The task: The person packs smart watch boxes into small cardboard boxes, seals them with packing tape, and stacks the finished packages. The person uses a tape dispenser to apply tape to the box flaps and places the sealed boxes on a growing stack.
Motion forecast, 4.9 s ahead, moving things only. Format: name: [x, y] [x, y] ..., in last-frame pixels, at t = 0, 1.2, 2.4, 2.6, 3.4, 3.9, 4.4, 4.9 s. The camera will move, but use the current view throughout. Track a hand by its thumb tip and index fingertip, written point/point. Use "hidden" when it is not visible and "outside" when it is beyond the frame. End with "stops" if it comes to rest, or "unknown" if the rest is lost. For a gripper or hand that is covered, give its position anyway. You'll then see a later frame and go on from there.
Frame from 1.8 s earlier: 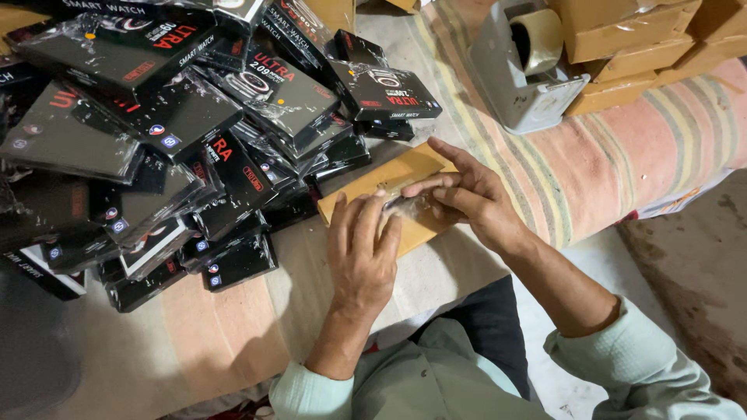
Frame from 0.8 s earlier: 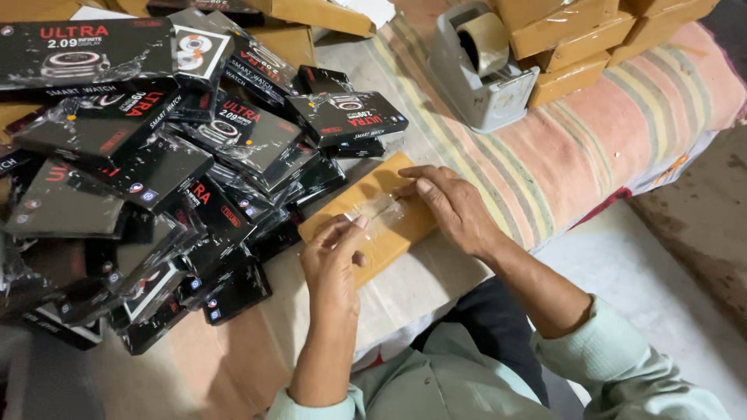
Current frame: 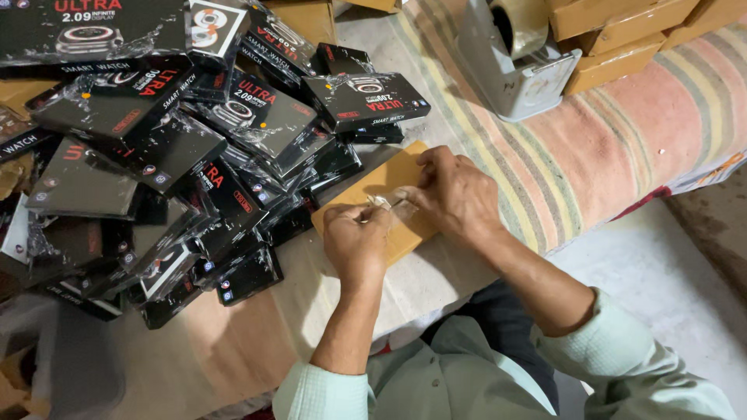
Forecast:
taped brown cardboard box: [383, 208] [382, 198] [377, 215] [394, 215] [393, 225] [385, 226] [382, 228] [388, 216]
left hand: [382, 206]/[377, 216] [354, 226]/[346, 203] [414, 180]/[389, 159] [390, 201]/[370, 176] [372, 204]/[354, 206] [372, 196]/[360, 188] [411, 268]/[381, 199] [379, 252]/[358, 202]
right hand: [407, 189]/[429, 161] [369, 239]/[401, 174] [426, 217]/[420, 174] [380, 191]/[383, 173] [382, 185]/[399, 177] [369, 184]/[378, 181] [400, 255]/[400, 186] [433, 233]/[424, 177]

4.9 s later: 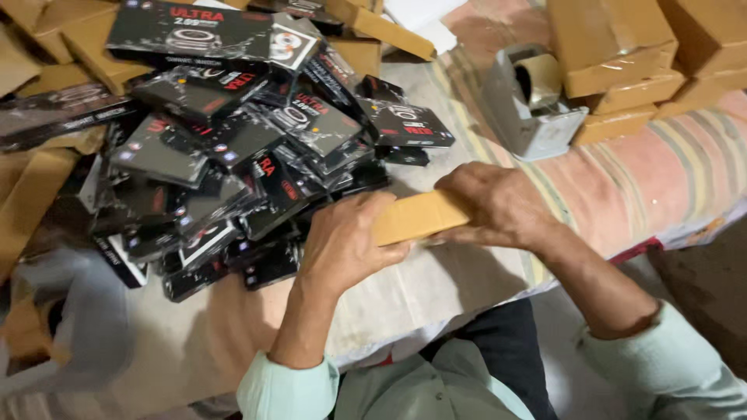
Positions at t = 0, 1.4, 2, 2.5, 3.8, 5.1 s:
left hand: [405, 246]/[391, 201] [408, 252]/[387, 223] [384, 213]/[372, 207] [383, 218]/[362, 205] [391, 215]/[372, 192] [386, 219]/[343, 193]
right hand: [452, 236]/[448, 188] [449, 257]/[445, 221] [423, 199]/[423, 177] [423, 197]/[442, 170] [407, 207]/[444, 164] [436, 193]/[458, 163]

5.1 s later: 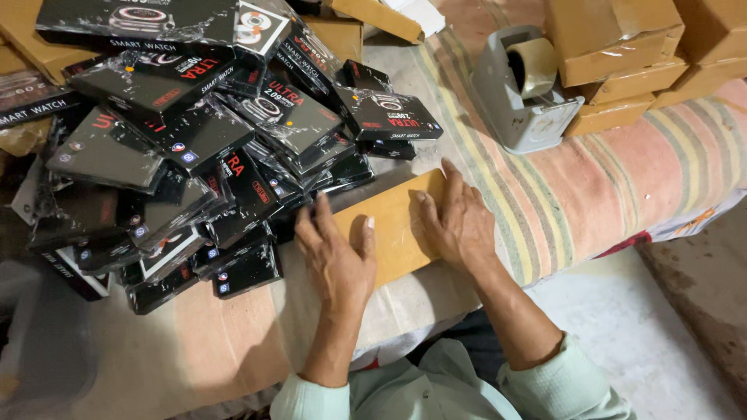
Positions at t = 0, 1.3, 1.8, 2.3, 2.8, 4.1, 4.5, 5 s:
taped brown cardboard box: [391, 229] outside stops
brown cardboard box with end flap: [373, 15] [373, 15] [373, 15] [373, 15] outside [379, 249] [424, 252] [401, 305]
left hand: [369, 225]/[322, 198] [373, 253]/[368, 243] [374, 237]/[365, 247] [374, 238]/[366, 243] [374, 236]/[367, 238] [430, 210]/[402, 175] [397, 202]/[398, 177] [360, 285]/[368, 252]
right hand: [422, 197]/[445, 164] [615, 149]/[599, 150] [388, 122]/[396, 109] [339, 28]/[320, 10] [365, 14]/outside [457, 204]/[460, 201] [484, 201]/[476, 205] [436, 238]/[416, 240]

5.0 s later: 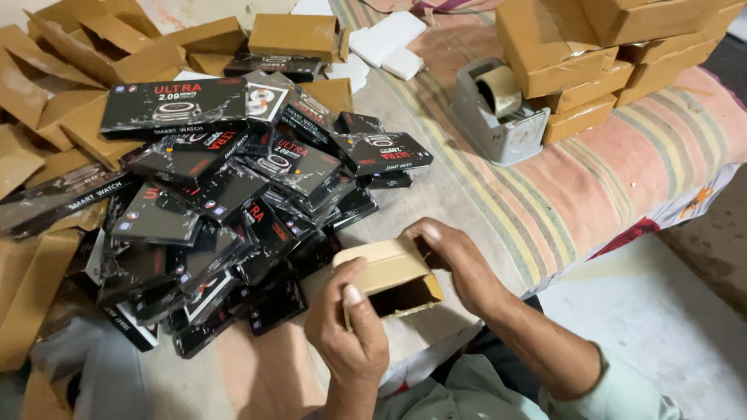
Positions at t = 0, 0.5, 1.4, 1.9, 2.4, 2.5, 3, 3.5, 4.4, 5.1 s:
brown cardboard box with end flap: [385, 289] [371, 281] [355, 266] [353, 275] [336, 266] [339, 267] [348, 264] [332, 254] [351, 257] [356, 237]
black Ultra smart watch box: [384, 153] [384, 153] [522, 88] [426, 201] [347, 251] [352, 251] [362, 256] [353, 250] [367, 261] [375, 243]
left hand: [354, 281]/[359, 255] [321, 290]/[341, 259] [310, 245]/[335, 228] [300, 255]/[338, 229] [284, 273]/[295, 239] [299, 284]/[288, 248] [326, 274]/[306, 249] [313, 272]/[307, 250] [328, 264]/[325, 250] [333, 249]/[325, 237]
right hand: [419, 238]/[405, 243] [432, 251]/[411, 233] [578, 104]/[596, 65] [481, 197]/[482, 139] [379, 281]/[358, 221] [383, 272]/[377, 212] [382, 256]/[377, 224] [378, 244]/[362, 231] [390, 257]/[384, 236] [387, 218]/[397, 182]

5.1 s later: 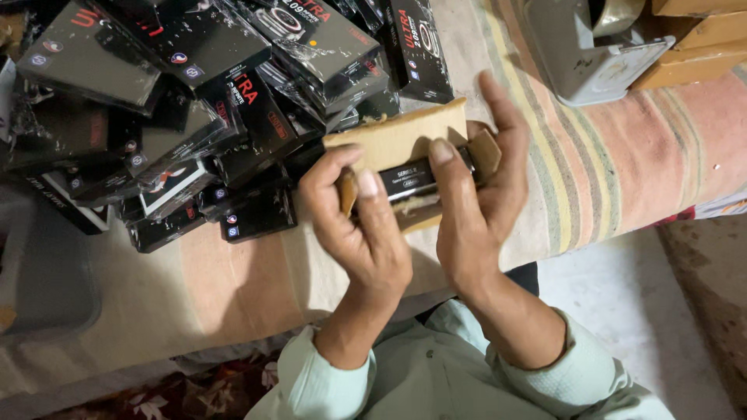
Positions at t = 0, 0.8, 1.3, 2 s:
left hand: [362, 182]/[351, 160] [344, 166]/[356, 135] [343, 165]/[318, 129] [345, 165]/[340, 125]
right hand: [447, 156]/[478, 105] [490, 152]/[453, 101] [455, 147]/[423, 120] [466, 145]/[424, 119]

